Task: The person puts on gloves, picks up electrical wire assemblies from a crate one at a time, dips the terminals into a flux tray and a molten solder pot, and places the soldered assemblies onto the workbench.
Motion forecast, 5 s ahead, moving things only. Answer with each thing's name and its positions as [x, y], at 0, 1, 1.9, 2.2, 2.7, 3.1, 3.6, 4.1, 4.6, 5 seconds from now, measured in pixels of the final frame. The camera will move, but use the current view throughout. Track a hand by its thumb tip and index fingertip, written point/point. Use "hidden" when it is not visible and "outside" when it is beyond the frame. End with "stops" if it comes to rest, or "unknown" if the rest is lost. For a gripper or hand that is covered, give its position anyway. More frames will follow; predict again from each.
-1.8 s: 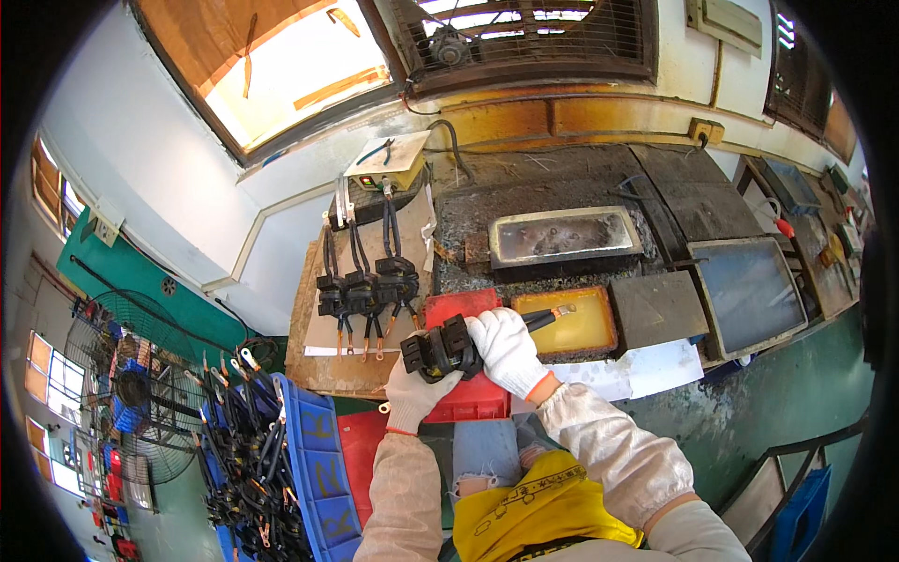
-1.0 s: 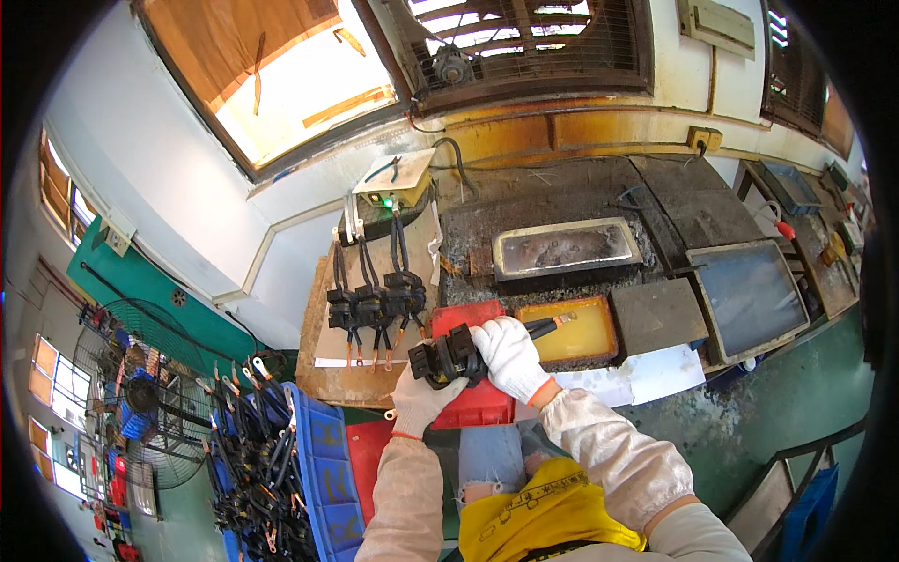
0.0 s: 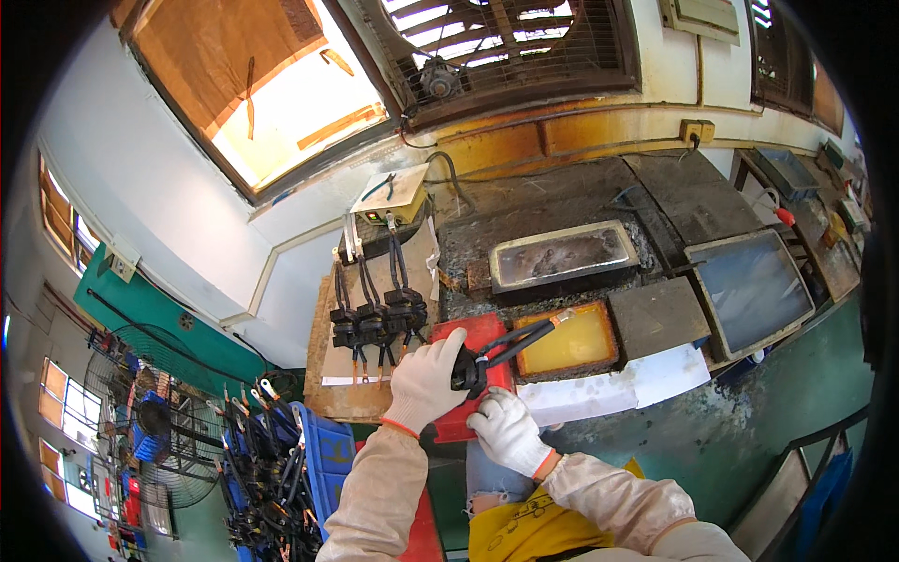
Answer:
black wire assembly with copper terminals: [472, 370] [490, 315] [495, 303] stops
left hand: [464, 388]/[460, 330] [484, 331]/[468, 280] stops
right hand: [480, 429]/[475, 424] [480, 431]/[475, 424] [513, 315]/[500, 276] [511, 311]/[499, 276] [514, 310]/[501, 278] [514, 308]/[502, 280] [516, 308]/[501, 280] [520, 316]/[502, 280] stops

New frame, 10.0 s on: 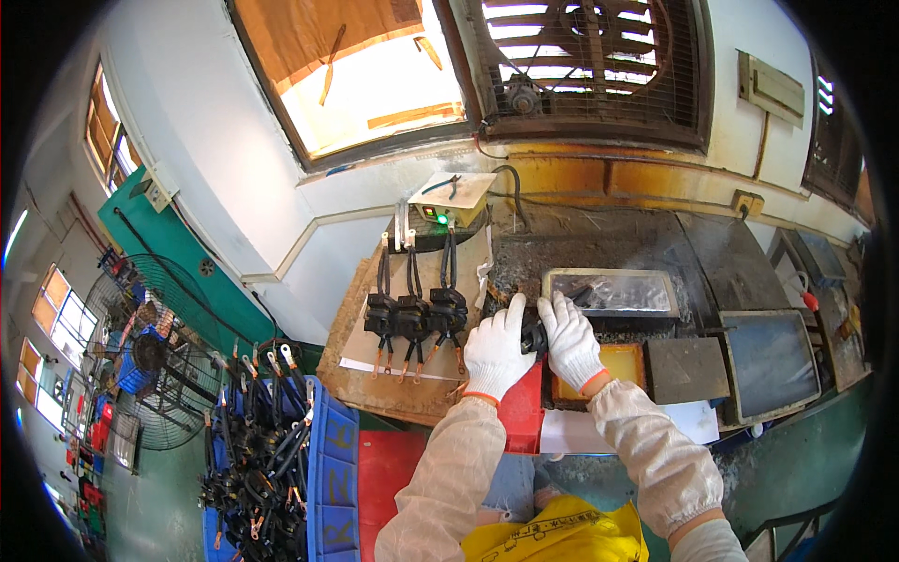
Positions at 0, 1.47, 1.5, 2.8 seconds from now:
black wire assembly with copper terminals: [532, 332] [531, 318] [532, 316] [509, 302]
left hand: [529, 352]/[517, 296] [532, 347]/[501, 294] [534, 347]/[502, 294] [526, 341]/[500, 322]
right hand: [554, 333]/[548, 300] [525, 300]/[543, 286] [526, 301]/[543, 284] [499, 324]/[499, 306]

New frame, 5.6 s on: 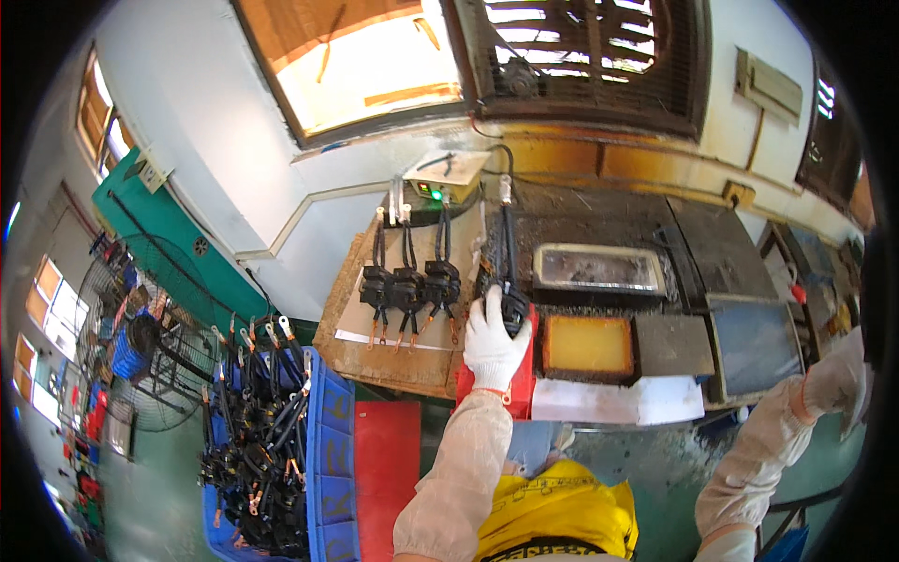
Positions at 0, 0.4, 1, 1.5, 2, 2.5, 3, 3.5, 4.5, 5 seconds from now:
left hand: [525, 323]/[490, 288] [524, 321]/[492, 286] [527, 324]/[494, 287] [525, 324]/[497, 288] [501, 314]/[481, 288] stops

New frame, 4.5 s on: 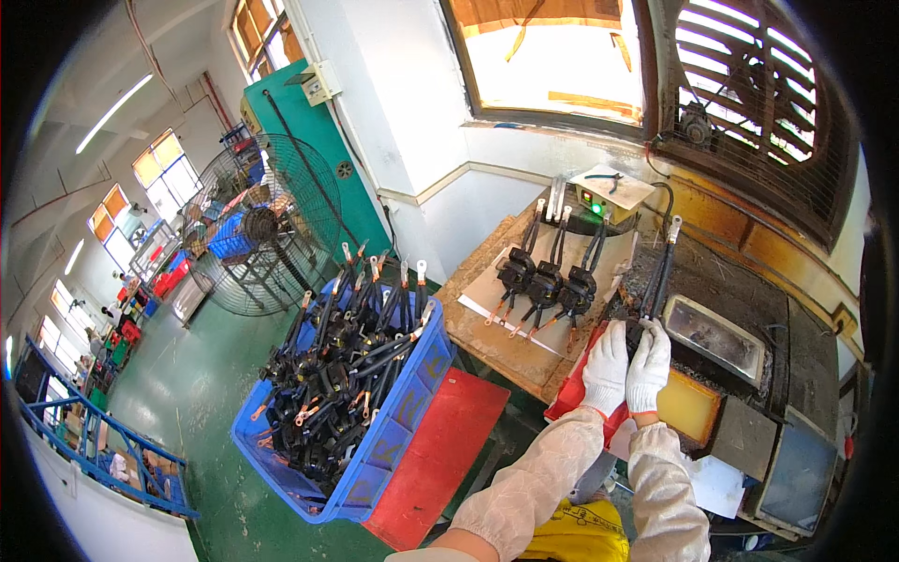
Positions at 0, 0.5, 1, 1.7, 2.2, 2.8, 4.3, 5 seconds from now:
black wire assembly with copper terminals: [635, 332] [633, 329] [630, 330] [638, 333] [617, 333] [560, 317] [580, 317] [580, 317]
left hand: [621, 347]/[613, 321] [618, 346]/[612, 321] [620, 345]/[614, 317] [637, 361]/[625, 317] [627, 335]/[603, 310] [562, 328]/[551, 301] [391, 382]/[381, 366] [353, 383]/[327, 365]
right hand: [645, 336]/[644, 324] [643, 336]/[643, 323] [643, 336]/[643, 323] [645, 360]/[658, 350] [620, 373]/[621, 370] [600, 373]/[604, 372] stops

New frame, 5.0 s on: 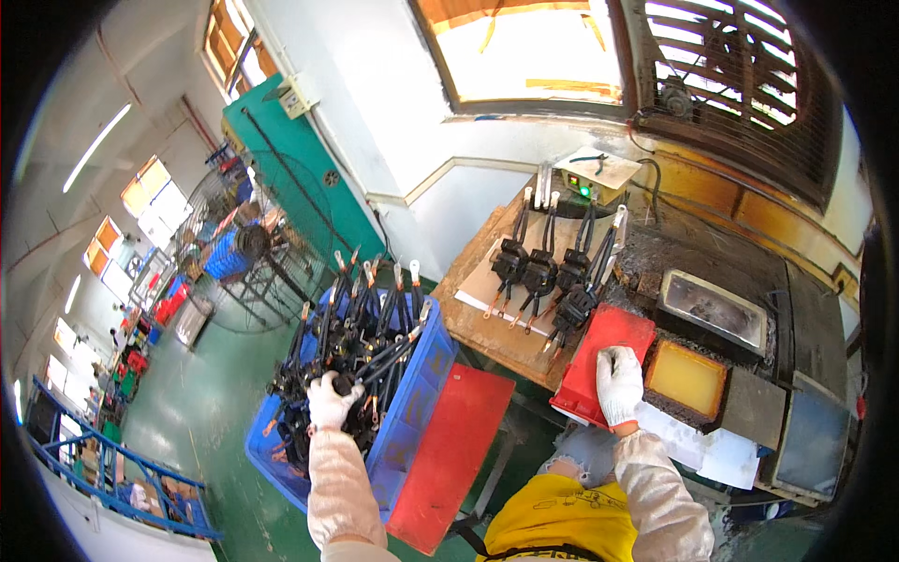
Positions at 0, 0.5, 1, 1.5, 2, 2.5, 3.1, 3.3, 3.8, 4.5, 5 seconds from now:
black wire assembly with copper terminals: [344, 382] [349, 357] [566, 345] [599, 343] [586, 344] [596, 347] [596, 347] [587, 346] [618, 345] [614, 350] [603, 344]
left hand: [358, 391]/[331, 376] [359, 364]/[335, 351] [574, 348]/[556, 315] [595, 362]/[582, 322] [573, 382]/[560, 360] [573, 384]/[559, 360] [573, 383]/[559, 362] [571, 383]/[560, 341] [605, 381]/[623, 312] [599, 375]/[608, 317] [595, 370]/[590, 313]
right hand: [601, 356]/[604, 356] [592, 359]/[596, 358] [580, 397]/[589, 380] [589, 376]/[615, 323] [578, 376]/[603, 323] [585, 375]/[613, 327] [584, 374]/[616, 330] [582, 375]/[612, 329] [603, 374]/[626, 331] [642, 383]/[662, 341] [593, 415]/[594, 405]

